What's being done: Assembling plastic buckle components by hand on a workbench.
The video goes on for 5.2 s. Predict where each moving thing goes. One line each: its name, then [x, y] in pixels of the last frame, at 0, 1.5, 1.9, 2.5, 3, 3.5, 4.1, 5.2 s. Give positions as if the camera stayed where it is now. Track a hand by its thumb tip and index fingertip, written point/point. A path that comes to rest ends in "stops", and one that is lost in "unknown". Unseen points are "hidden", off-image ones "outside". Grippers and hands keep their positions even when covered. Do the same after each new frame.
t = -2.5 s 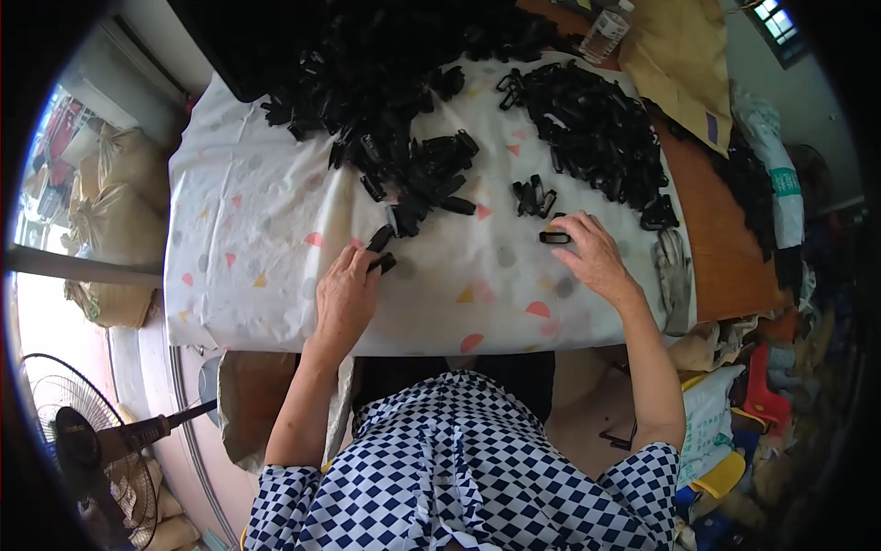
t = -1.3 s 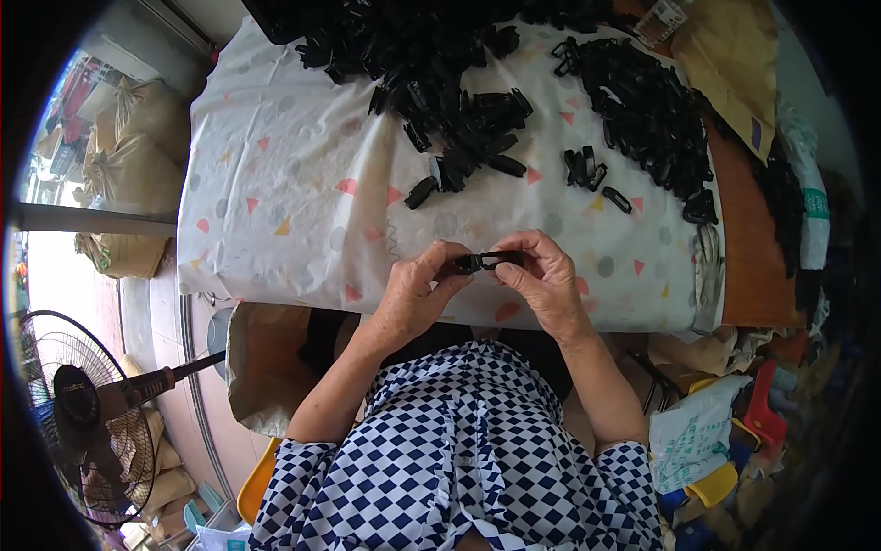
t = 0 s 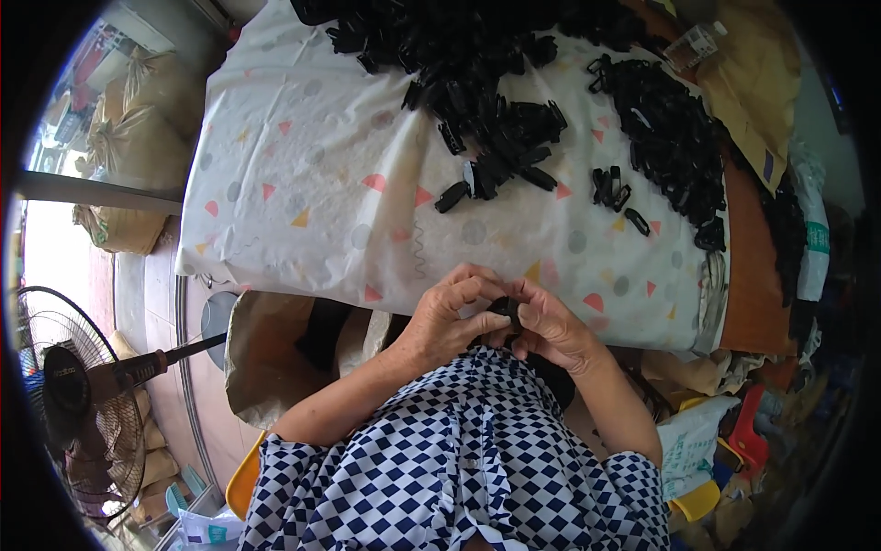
black buckle body: [452, 197] [467, 253] [480, 261] [505, 280] [546, 287] [431, 182] hidden hidden
black buckle frame: [636, 220] [527, 261] [508, 261] [513, 281] [552, 298] [438, 183] hidden hidden
black buckle body: [471, 180] [471, 180] [471, 180] [471, 180] [471, 180] [471, 180] [441, 212] [463, 273]
black buckle frame: [621, 197] [621, 197] [621, 197] [621, 197] [621, 197] [621, 197] [636, 205] [486, 274]
left hand: [504, 325]/[502, 306] [472, 263]/[472, 236] [482, 273]/[485, 251] [499, 289]/[505, 269] [542, 297]/[546, 282] [457, 184]/[451, 167] [430, 198]/[430, 180] [468, 282]/[471, 261]
right hand: [517, 308]/[497, 304] [533, 259]/[534, 250] [516, 259]/[519, 254] [519, 277]/[524, 277] [564, 295]/[520, 303] [612, 218]/[627, 191] [637, 213]/[637, 203] [499, 269]/[498, 267]

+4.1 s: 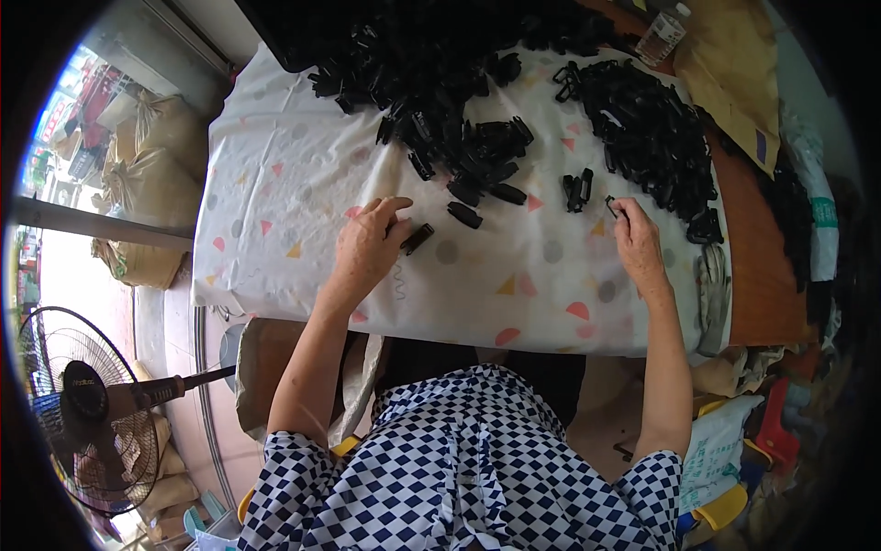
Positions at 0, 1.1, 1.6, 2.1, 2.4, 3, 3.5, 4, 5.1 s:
black buckle body: [416, 238] [436, 292] [469, 327] [461, 334] [398, 339] [374, 348] hidden hidden hidden
black buckle frame: [614, 208] [458, 291] [477, 328] [467, 344] [401, 343] [377, 351] hidden hidden hidden
black buckle body: [464, 215] [464, 215] [464, 215] [464, 215] [464, 215] [464, 215] [464, 215] [467, 216] [456, 280]
black buckle frame: hidden hidden hidden hidden hidden hidden hidden [591, 199] [486, 277]
left hand: [407, 226]/[407, 210] [444, 301]/[444, 281] [470, 334]/[470, 316] [456, 339]/[463, 328] [400, 348]/[410, 340] [370, 357]/[380, 348] [319, 340]/[314, 326] [458, 227]/[468, 210] [466, 292]/[471, 265]
right hand: [618, 216]/[617, 206] [470, 286]/[471, 285] [484, 325]/[489, 329] [476, 337]/[442, 337] [405, 348]/[389, 355] [378, 360]/[375, 369] [574, 220]/[557, 192] [588, 208]/[587, 194] [491, 274]/[486, 267]

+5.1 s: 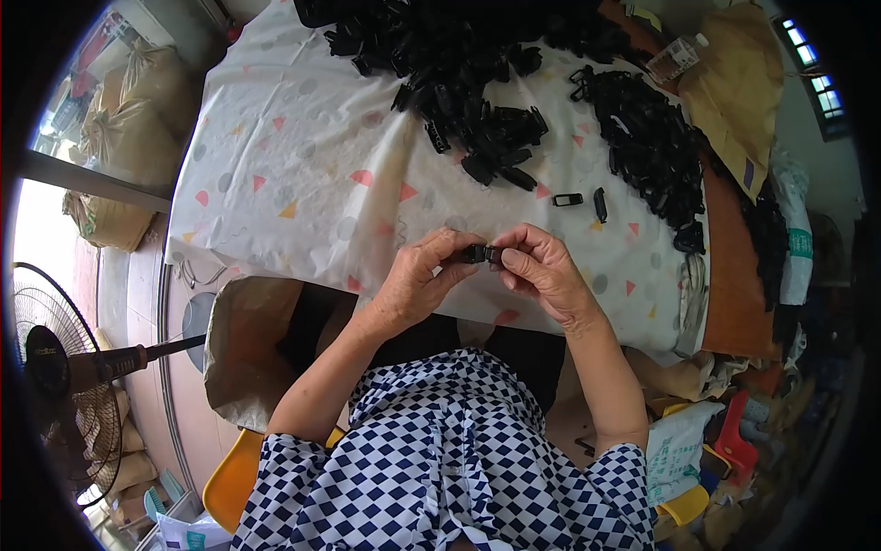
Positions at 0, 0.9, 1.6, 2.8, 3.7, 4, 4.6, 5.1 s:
black buckle body: [468, 255] [486, 291] [521, 286] hidden hidden hidden hidden hidden
black buckle frame: [497, 256] [496, 291] [524, 292] hidden hidden hidden hidden hidden
black buckle body: [478, 169] [478, 169] [478, 169] [481, 170] [494, 249] [511, 283] [509, 287] [352, 310]
black buckle frame: [567, 200] [567, 200] [567, 200] [559, 197] [518, 255] [519, 285] [512, 298] [357, 313]
left hand: [473, 270]/[482, 243] [475, 303]/[485, 279] [510, 301]/[516, 284] [462, 179]/[472, 169] [486, 262]/[496, 238] [501, 291]/[508, 273] [498, 295]/[494, 282] [347, 313]/[366, 306]
right hand: [503, 253]/[498, 246] [498, 291]/[501, 293] [534, 285]/[521, 292] [560, 204]/[564, 190] [521, 251]/[514, 252] [518, 281]/[518, 288] [514, 298]/[476, 311] [361, 317]/[350, 337]

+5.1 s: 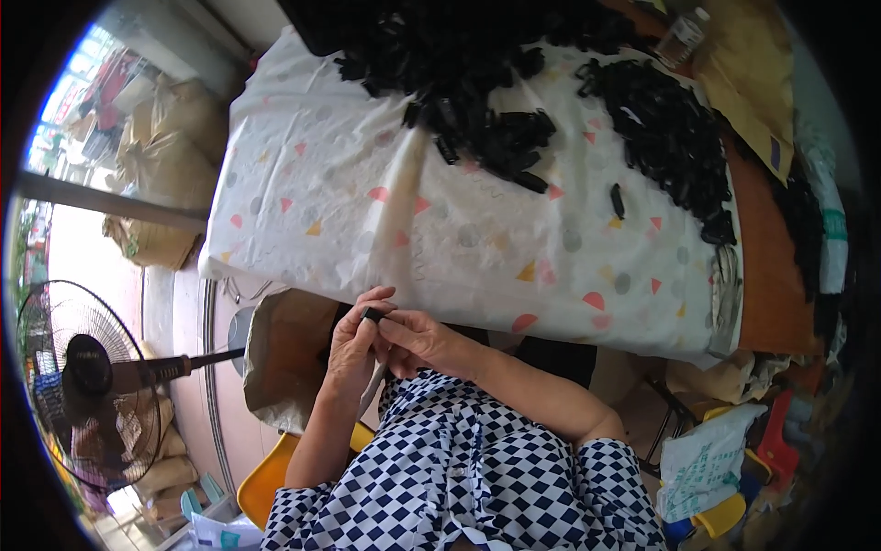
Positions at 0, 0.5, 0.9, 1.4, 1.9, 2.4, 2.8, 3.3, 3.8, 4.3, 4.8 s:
black buckle body: [372, 315] [349, 328] hidden hidden hidden hidden hidden hidden hidden hidden hidden
black buckle frame: [377, 318] [351, 330] hidden hidden hidden hidden hidden hidden hidden hidden hidden
black buckle body: [530, 182] [530, 182] [530, 182] [538, 190] [495, 226] [487, 254] [491, 264] [503, 290] [527, 279] [545, 250] [504, 245]
black buckle frame: [617, 201] [617, 201] [617, 201] [623, 199] [534, 233] [509, 255] [511, 263] [515, 290] [535, 285] [546, 256] [500, 246]
left hand: [370, 318]/[389, 312] [349, 329]/[363, 325] [426, 270]/[426, 252] [526, 197]/[531, 189] [485, 234]/[501, 215] [488, 267]/[492, 242] [489, 275]/[494, 252] [498, 301]/[498, 281] [523, 299]/[526, 279] [544, 258]/[555, 261] [514, 244]/[513, 242]
right hand: [383, 322]/[374, 341] [412, 339]/[408, 315] [615, 217]/[629, 203] [618, 204]/[623, 186] [538, 231]/[549, 225] [518, 247]/[523, 242] [521, 255]/[526, 250] [517, 290]/[518, 284] [543, 269]/[526, 275] [552, 258]/[532, 295] [727, 187]/[738, 187]

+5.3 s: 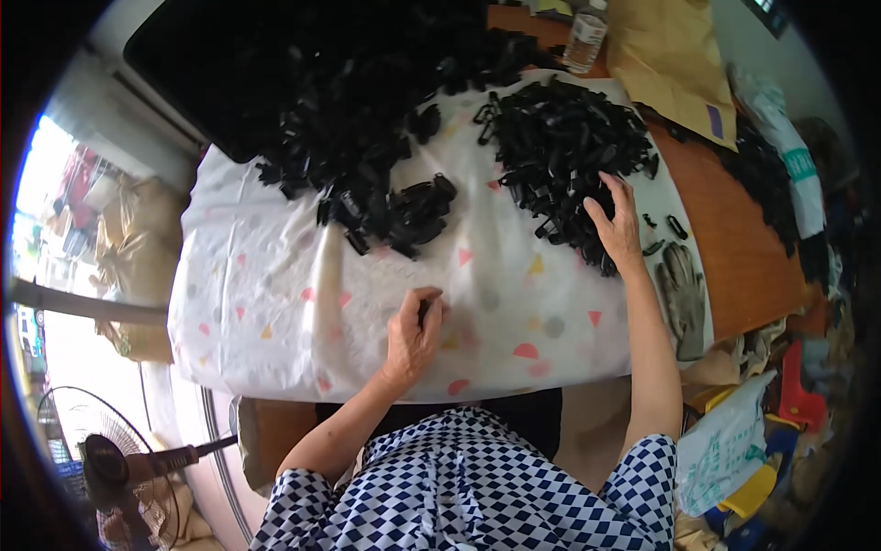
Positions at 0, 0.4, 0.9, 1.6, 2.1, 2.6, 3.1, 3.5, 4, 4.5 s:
pile of black buckle frames: [567, 154] [551, 162] stops
black buckle body: hidden [400, 256] [382, 304] [397, 342] [414, 360] [404, 398] [334, 416] [292, 438] hidden hidden
black buckle frame: hidden hidden [479, 233] [422, 330] [427, 360] [413, 398] [339, 417] [292, 438] hidden hidden
black buckle body: hidden hidden [355, 241] [355, 241] [355, 241] [355, 241] [355, 241] [355, 241] [351, 239] [395, 309]
black buckle frame: hidden hidden [487, 295] [487, 295] [487, 295] [487, 295] [487, 295] [487, 295] [488, 285] [440, 320]
left hand: [434, 305]/[435, 295] [396, 269]/[396, 249] [385, 311]/[385, 291] [404, 352]/[401, 332] [412, 371]/[410, 351] [405, 409]/[401, 393] [337, 418]/[350, 407] [306, 434]/[296, 421] [362, 243]/[347, 239] [387, 312]/[394, 291]
right hand: [587, 200]/[602, 173] [527, 211]/[527, 188] [484, 239]/[470, 222] [424, 324]/[424, 319] [427, 360]/[428, 355] [413, 395]/[419, 394] [340, 415]/[326, 416] [406, 393]/[408, 359] [490, 305]/[498, 292] [450, 319]/[443, 313]

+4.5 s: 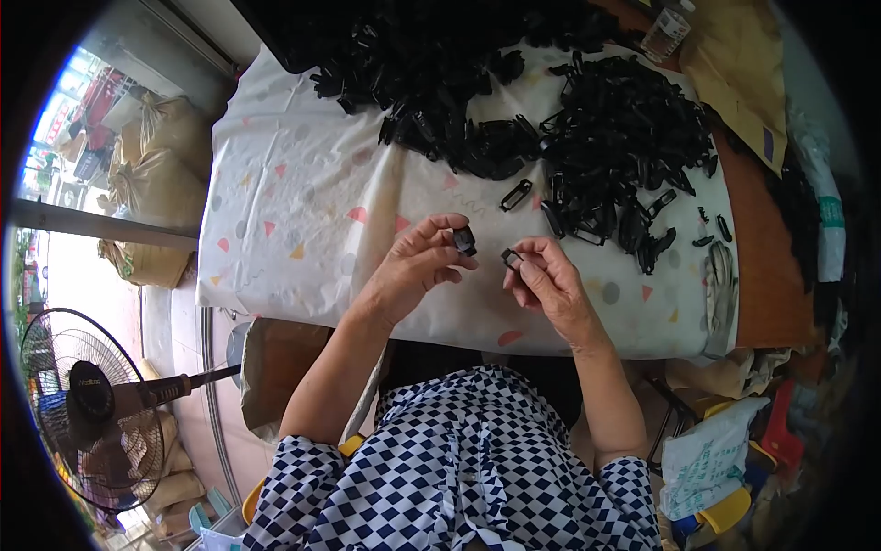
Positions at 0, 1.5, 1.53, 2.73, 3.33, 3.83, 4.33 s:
black buckle body: [464, 241] [474, 315] [472, 312] hidden hidden hidden hidden
black buckle frame: [513, 260] [486, 320] [486, 317] hidden hidden hidden hidden
black buckle body: hidden hidden hidden [442, 160] [428, 247] [438, 281] [471, 317]
black buckle frame: [516, 194] [516, 194] [516, 194] [506, 197] [485, 231] [452, 282] [477, 317]
left hand: [454, 244]/[462, 222] [482, 337]/[483, 311] [479, 334]/[482, 309] [435, 171]/[446, 151] [445, 258]/[444, 229] [439, 293]/[441, 264] [465, 330]/[470, 307]
right hand: [523, 262]/[513, 255] [495, 306]/[478, 305] [497, 306]/[472, 307] [528, 205]/[521, 196] [496, 222]/[486, 215] [456, 281]/[455, 273] [481, 313]/[488, 315]

